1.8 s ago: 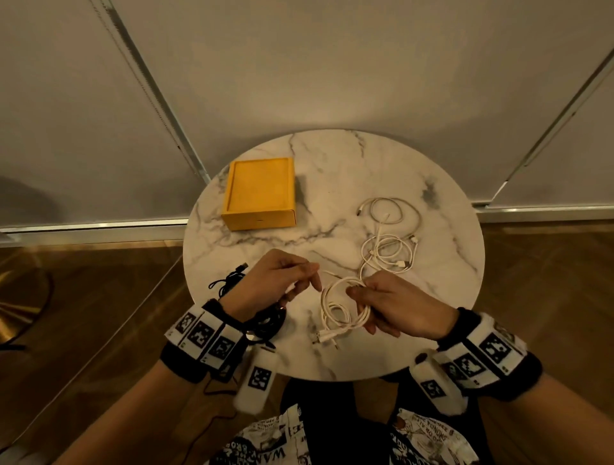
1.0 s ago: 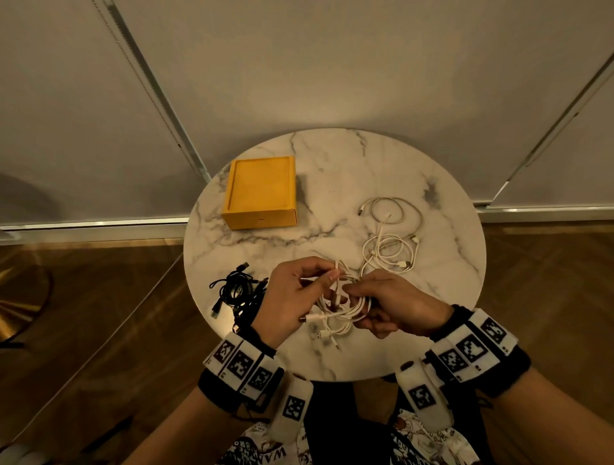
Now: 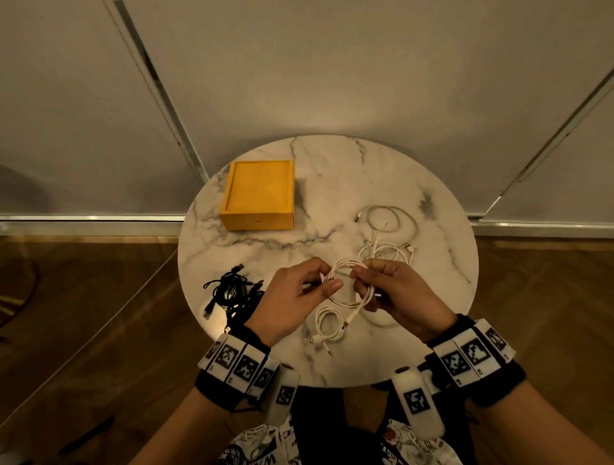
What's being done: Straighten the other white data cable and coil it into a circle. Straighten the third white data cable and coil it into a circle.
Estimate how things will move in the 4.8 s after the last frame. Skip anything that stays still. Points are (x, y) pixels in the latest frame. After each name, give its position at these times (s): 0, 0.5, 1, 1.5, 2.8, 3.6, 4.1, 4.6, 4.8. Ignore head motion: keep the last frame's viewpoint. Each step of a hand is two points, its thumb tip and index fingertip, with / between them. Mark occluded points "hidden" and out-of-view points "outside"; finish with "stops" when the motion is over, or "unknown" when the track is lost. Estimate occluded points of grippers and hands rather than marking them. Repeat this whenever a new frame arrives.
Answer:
white data cable: (347, 284) (343, 354) (335, 328) (330, 323) (334, 328) stops
off-white braided data cable: (389, 221) (389, 221) (389, 221) (389, 221) (380, 252) (424, 242) (374, 237) (369, 183) (341, 196)
left hand: (341, 279)/(331, 282) (334, 346)/(331, 364) (330, 316)/(326, 317) (324, 340)/(326, 314) (384, 238)/(392, 242) (354, 196)/(358, 194) (361, 195)/(358, 216) (399, 151)/(429, 145) (361, 166)/(378, 168)
right hand: (356, 268)/(353, 281) (344, 340)/(336, 339) (349, 330)/(345, 326) (379, 339)/(373, 335) (380, 318)/(386, 314) (419, 199)/(442, 188) (380, 185)/(378, 174) (344, 210)/(338, 225) (332, 247)/(325, 252)

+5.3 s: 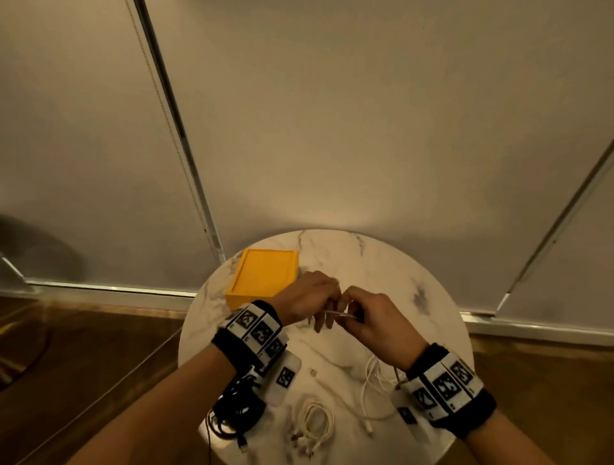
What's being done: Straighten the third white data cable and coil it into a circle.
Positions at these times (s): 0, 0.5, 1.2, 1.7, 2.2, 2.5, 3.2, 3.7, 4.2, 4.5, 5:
off-white braided data cable: (341, 314) (337, 305) (340, 294) (351, 332) (321, 305) (318, 290) (320, 369) (324, 378) (340, 365) (324, 349) (295, 359)
left hand: (335, 289)/(334, 314) (337, 298)/(370, 317) (352, 307)/(361, 313) (352, 348)/(349, 390) (314, 306)/(341, 321) (314, 285)/(338, 274) (333, 400)/(309, 414) (327, 403)/(303, 416) (334, 369)/(326, 401) (330, 349)/(352, 358) (309, 380)/(303, 392)
right hand: (338, 318)/(343, 316) (340, 296)/(347, 303) (341, 351)/(334, 337) (362, 333)/(364, 328) (345, 326)/(336, 317) (306, 380)/(300, 367) (348, 412)/(338, 399) (393, 368)/(370, 363) (343, 374)/(330, 372) (296, 412)/(295, 415) outside/(293, 443)

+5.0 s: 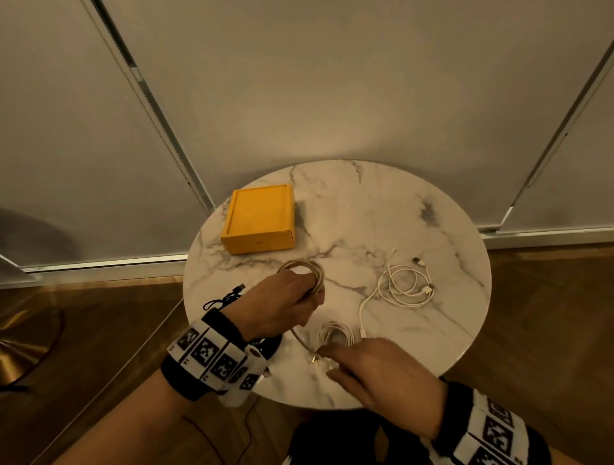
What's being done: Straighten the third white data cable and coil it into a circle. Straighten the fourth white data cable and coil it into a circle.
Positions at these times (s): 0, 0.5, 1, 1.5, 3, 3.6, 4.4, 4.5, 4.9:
off-white braided data cable: (303, 280) (332, 320) (331, 320) (339, 341) (353, 338) (336, 337) stops
left hand: (322, 292)/(317, 305) (344, 331)/(322, 345) (332, 297)/(333, 304) (338, 311)/(327, 316) (348, 309)/(354, 299) (334, 316)/(334, 316) (337, 317)/(344, 314) (348, 317)/(356, 314) (396, 276)/(386, 252)
right hand: (329, 373)/(313, 354) (349, 323)/(331, 294) (346, 309)/(337, 317) (367, 308)/(364, 304) (360, 323)/(369, 341) (384, 347)/(377, 346) (389, 336)/(384, 334) (392, 329)/(387, 330) (400, 340)/(394, 339)

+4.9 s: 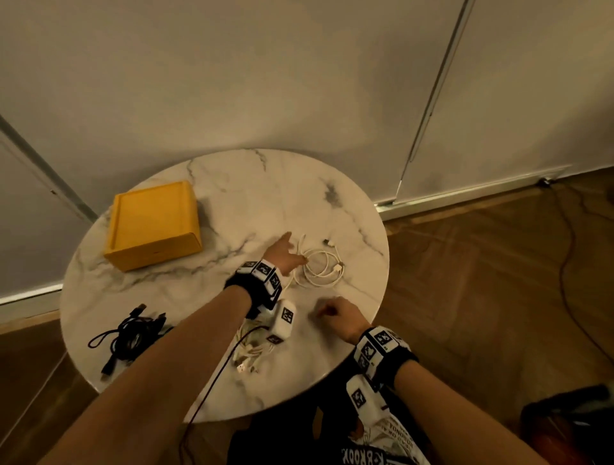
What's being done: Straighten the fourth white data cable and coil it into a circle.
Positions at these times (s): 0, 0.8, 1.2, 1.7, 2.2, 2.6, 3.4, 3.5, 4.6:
short white USB cable: (312, 268) (305, 149) (286, 186) (284, 264) (261, 327) (265, 337) (207, 369) (221, 381) (214, 348)
left hand: (307, 260)/(295, 238) (309, 111)/(303, 138) (299, 183)/(288, 202) (229, 275)/(236, 306) (249, 341)/(246, 372) (261, 363)/(263, 401) (200, 327)/(228, 328) (218, 332)/(237, 341) (192, 325)/(210, 294)
right hand: (317, 321)/(311, 322) (342, 188)/(345, 165) (299, 191)/(293, 192) (326, 258)/(324, 259) (281, 322)/(280, 334) (284, 323)/(281, 321) (221, 417)/(243, 425) (225, 403)/(246, 412) (238, 377)/(223, 382)

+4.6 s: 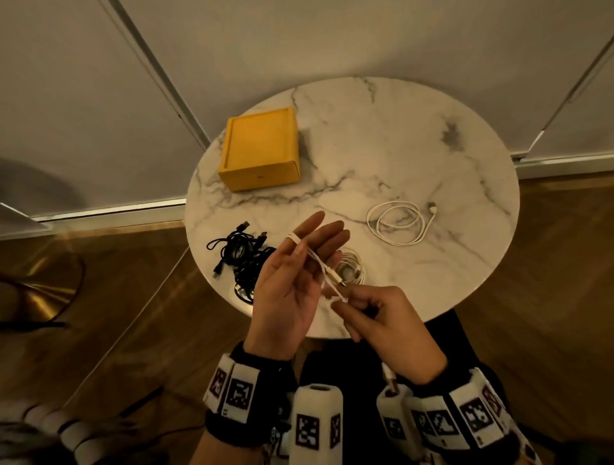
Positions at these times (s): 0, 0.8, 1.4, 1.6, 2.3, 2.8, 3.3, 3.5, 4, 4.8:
short white USB cable: (322, 268) (352, 298) (350, 307) (352, 305) (356, 294) (364, 301) (362, 306) (365, 304) (365, 303) (362, 300)
left hand: (303, 243)/(322, 216) (360, 309)/(350, 321) (356, 314)/(342, 341) (352, 299)/(349, 327) (350, 265)/(356, 264) (363, 273)/(365, 277) (351, 288)/(355, 279) (341, 285)/(351, 275) (354, 293)/(358, 288) (359, 297)/(355, 295)
right hand: (336, 302)/(324, 303) (387, 295)/(364, 298) (355, 316)/(342, 286) (347, 314)/(341, 302) (358, 287)/(350, 279) (367, 296)/(351, 300) (373, 298)/(365, 277) (382, 298)/(374, 286) (381, 297)/(372, 284) (372, 298)/(369, 285)

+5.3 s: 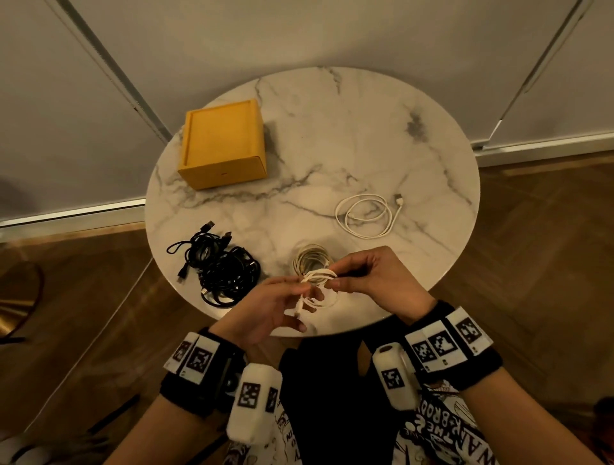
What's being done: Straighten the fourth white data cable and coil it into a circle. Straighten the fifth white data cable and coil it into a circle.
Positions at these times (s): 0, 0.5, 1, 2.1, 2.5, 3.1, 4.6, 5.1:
short white USB cable: (318, 288) (313, 264) stops
thin white USB cable: (366, 216) (366, 216) (366, 216) (365, 185) (391, 101) outside (332, 124) (345, 156)
left hand: (315, 286)/(321, 290) (300, 261)/(303, 254) (303, 246)/(297, 242) (354, 181)/(363, 142) (331, 70)/(335, 89) outside (326, 76)/(315, 101) (325, 137)/(307, 190)
right hand: (329, 284)/(324, 272) (328, 258)/(323, 255) (327, 243)/(333, 249) (384, 161)/(391, 167) (523, 69)/(515, 85) outside (336, 131)/(344, 151) (367, 143)/(344, 136)

